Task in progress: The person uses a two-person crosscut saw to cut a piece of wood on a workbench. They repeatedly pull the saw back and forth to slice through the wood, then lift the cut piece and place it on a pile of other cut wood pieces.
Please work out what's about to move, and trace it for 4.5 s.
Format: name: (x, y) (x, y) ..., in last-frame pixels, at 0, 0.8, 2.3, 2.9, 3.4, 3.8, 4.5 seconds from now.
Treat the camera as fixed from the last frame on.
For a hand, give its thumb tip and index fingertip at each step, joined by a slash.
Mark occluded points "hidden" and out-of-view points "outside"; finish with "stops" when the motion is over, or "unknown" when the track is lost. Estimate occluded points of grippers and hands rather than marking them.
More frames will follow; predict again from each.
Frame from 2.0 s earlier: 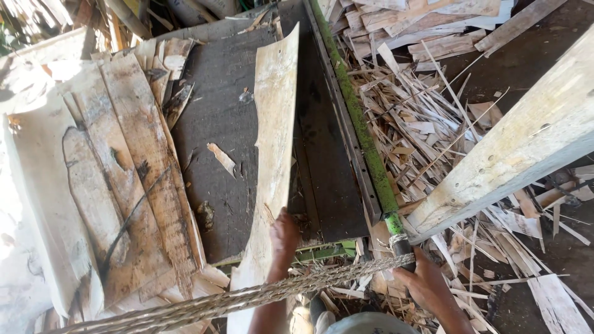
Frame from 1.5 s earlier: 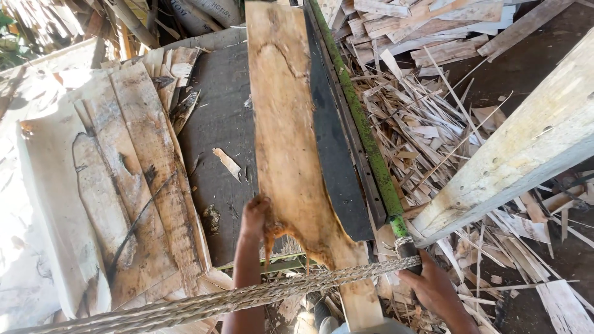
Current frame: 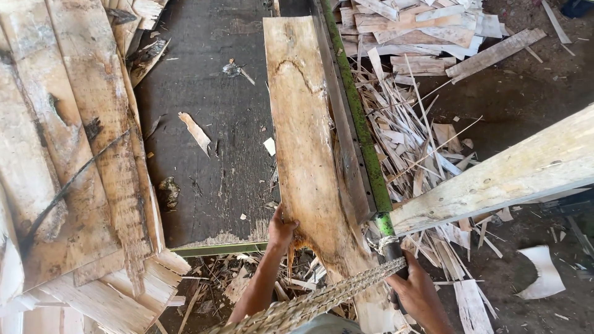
long tan veneer sheet with an arched grain mark: (306, 158) (305, 136) (292, 126) (176, 166) (178, 175) (183, 183) (186, 178)
green cutter blade lever with black handle: (360, 130) (352, 132) (360, 127) (358, 131) (356, 136) (357, 144) (355, 128)
braided rope: (316, 302) (317, 305) (344, 297) (344, 304) (351, 306) (338, 312) (349, 297)
left hand: (297, 222)/(283, 201) (301, 206)/(289, 188) (287, 178)/(280, 176) (287, 191)/(292, 192) (254, 193)/(259, 193) (270, 184)/(272, 187) (270, 187)/(268, 189)
right hand: (389, 277)/(389, 259) (382, 275)/(393, 254) (391, 276)/(400, 255) (384, 267)/(398, 251) (391, 272)/(401, 250) (382, 270)/(395, 254) (394, 263)/(399, 246)

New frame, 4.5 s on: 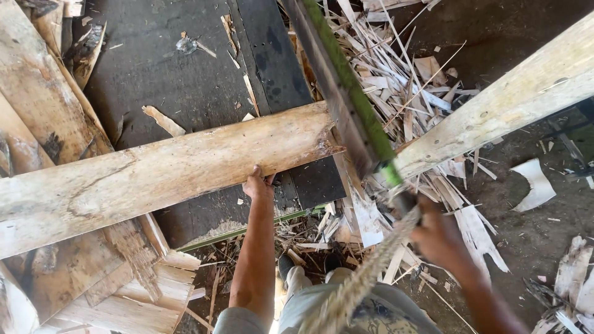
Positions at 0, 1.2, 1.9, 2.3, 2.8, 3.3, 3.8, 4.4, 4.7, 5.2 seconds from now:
long tan veneer sheet with an arched grain mark: (162, 174) (160, 169) (239, 157) (210, 156) (21, 291) outside stops
green cutter blade lever with black handle: (345, 88) (329, 87) (329, 87) (329, 87) hidden hidden hidden hidden hidden hidden
braided rope: (367, 269) (196, 316) (196, 316) (196, 316) hidden hidden hidden hidden hidden hidden
left hand: (256, 166)/(254, 169) (228, 235)/(226, 241) (266, 214)/(264, 209) (255, 230)/(254, 229) outside outside outside outside outside outside
right hand: (398, 223)/(399, 205) (354, 244)/(347, 243) (339, 237)/(335, 236) (326, 244)/(320, 239) (238, 272)/(230, 262) outside outside/(98, 325) (60, 279)/(74, 253) (43, 261)/(58, 255) outside

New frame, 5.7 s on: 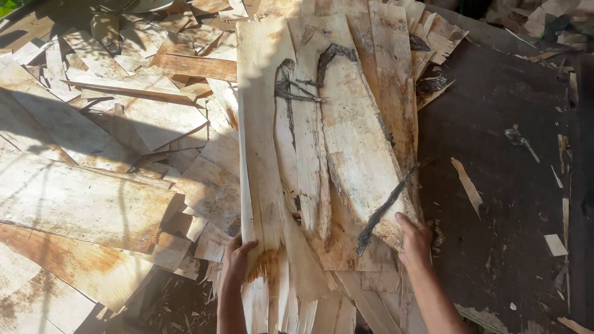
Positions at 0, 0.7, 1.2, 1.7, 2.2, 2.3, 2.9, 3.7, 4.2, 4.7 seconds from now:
split veneer piece with a dark bark arch: (355, 135) (354, 143) (353, 140) (349, 142) (353, 139) (353, 141) (359, 138) (332, 136) (423, 161) (418, 154)
left hand: (255, 240)/(253, 231) (301, 240)/(275, 215) (326, 210)/(299, 194) (312, 199)/(307, 190) (309, 204)/(303, 193) (310, 209)/(301, 194) (312, 210)/(299, 190) (320, 204)/(314, 191) (311, 212)/(304, 199) (315, 212)/(301, 199)
right hand: (398, 214)/(400, 213) (398, 237)/(412, 230) (378, 228)/(396, 210) (314, 232)/(337, 208) (337, 223)/(341, 194) (342, 215)/(342, 196) (380, 209)/(374, 210) (347, 222)/(354, 202) (464, 243)/(453, 234) (433, 230)/(469, 210)

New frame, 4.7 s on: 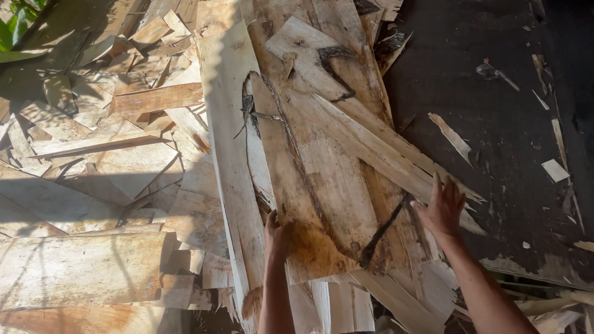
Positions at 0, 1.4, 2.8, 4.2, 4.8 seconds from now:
pale curled veneer sheet with a curved cutout: (232, 162) (232, 162) (235, 173) (184, 187) (209, 167)
split veneer piece with a dark bark arch: (371, 135) (443, 94) stops
forked veneer sheet with bark edges: (334, 181) (315, 175) (347, 187) (440, 184) (388, 180)
left hand: (292, 219)/(276, 209) (293, 221)/(280, 213) (285, 219)/(269, 209) (204, 217)/(193, 220) (242, 221)/(219, 214)
right hand: (415, 201)/(442, 172) (348, 242)/(367, 210) (422, 206)/(433, 189) (510, 260)/(529, 248) (426, 262)/(438, 249)

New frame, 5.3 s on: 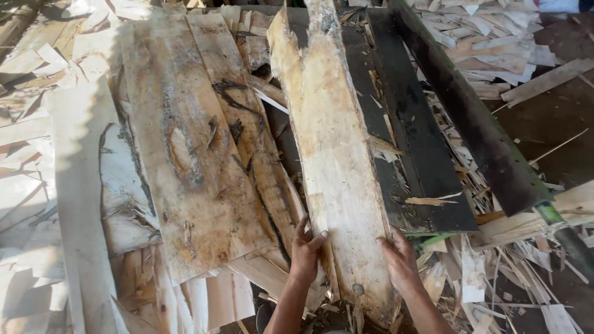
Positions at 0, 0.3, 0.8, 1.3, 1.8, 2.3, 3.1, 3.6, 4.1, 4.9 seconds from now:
green cutter blade lever with black handle: (469, 116) (469, 116) (469, 116) (483, 107) (484, 104) (486, 99) (497, 86) (487, 91) (468, 110) (502, 95)
braided rope: hidden (549, 116) (549, 116) (417, 228) (450, 244) (525, 225) (588, 186) (561, 191) (503, 226) (571, 183)
forked veneer sheet with bark edges: (334, 167) (389, 168) (400, 179) (398, 172) (423, 150) (424, 145) (415, 131) (413, 124) (419, 124) (404, 125)
left hand: (329, 232)/(310, 214) (387, 236)/(385, 236) (410, 234)/(394, 228) (403, 240)/(402, 237) (433, 211)/(424, 210) (438, 218)/(434, 218) (423, 189)/(417, 190) (422, 184)/(414, 185) (423, 184)/(421, 184) (438, 209)/(424, 185)
right hand: (379, 240)/(387, 221) (420, 232)/(431, 222) (503, 235)/(491, 231) (558, 229)/(543, 204) (546, 224)/(541, 201) (540, 224)/(534, 202) (544, 211)/(541, 191) (527, 219)/(523, 197) (484, 234)/(488, 219) (510, 220)/(511, 206)

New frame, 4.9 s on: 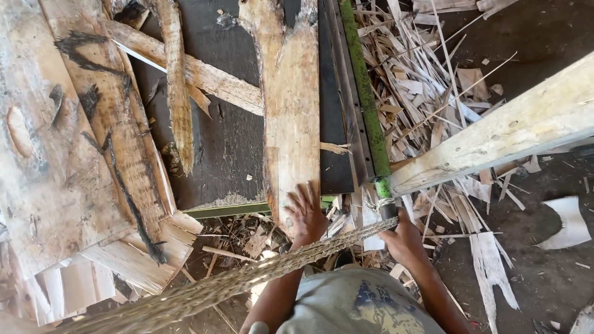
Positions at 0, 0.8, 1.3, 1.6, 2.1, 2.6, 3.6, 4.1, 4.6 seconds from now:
green cutter blade lever with black handle: (362, 93) (379, 81) (379, 81) (379, 81) (379, 81) (379, 81) (355, 81) (356, 78) (349, 91)
braided rope: (251, 276) (309, 265) (309, 265) (309, 265) (309, 265) (309, 265) (225, 280) (270, 255) (270, 240)
forked veneer sheet with bark edges: (292, 111) (266, 129) (237, 150) (246, 153) (275, 108) (300, 139) (315, 126) (314, 105) (314, 104)
small pointed wood sliver: (334, 148) (334, 148) (335, 159) (332, 181) (343, 189) hidden hidden hidden hidden
left hand: (319, 209)/(308, 182) (260, 224)/(261, 204) (239, 239)/(239, 220) (254, 215)/(251, 199) (273, 195)/(270, 174) (300, 215)/(289, 192) (312, 202)/(295, 178) (309, 180)/(294, 158) (308, 173)/(295, 152)
right hand: (383, 230)/(393, 213) (327, 197)/(337, 172) (340, 164)/(343, 155) (332, 195)/(338, 186) (316, 209)/(312, 191) (359, 225)/(359, 215) (381, 240)/(403, 207) (387, 238)/(405, 205) (378, 236)/(393, 211)

